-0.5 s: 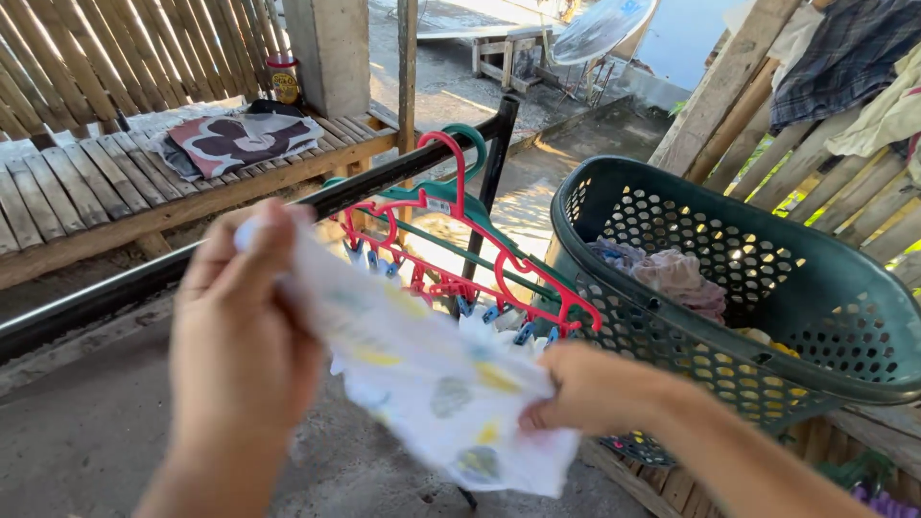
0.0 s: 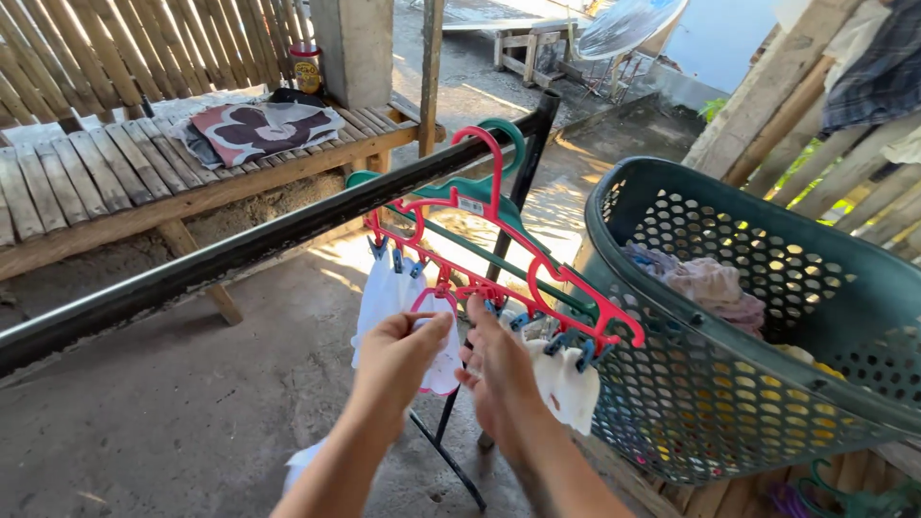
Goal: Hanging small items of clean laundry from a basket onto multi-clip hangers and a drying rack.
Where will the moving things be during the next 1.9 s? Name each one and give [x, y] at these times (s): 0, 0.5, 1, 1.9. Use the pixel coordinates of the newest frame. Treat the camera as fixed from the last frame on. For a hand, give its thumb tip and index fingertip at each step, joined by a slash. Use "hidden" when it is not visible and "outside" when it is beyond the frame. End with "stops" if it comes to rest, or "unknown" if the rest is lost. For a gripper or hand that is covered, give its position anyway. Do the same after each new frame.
white cloth with yellow and grey print: [307, 463] [449, 403] [451, 401] [453, 427]
left hand: [444, 320]/[446, 324] [470, 284]/[468, 301] [478, 299]/[484, 306] [482, 327]/[485, 324]
right hand: [478, 307]/[472, 317] [494, 298]/[484, 298] [511, 311]/[508, 297] [533, 318]/[517, 312]

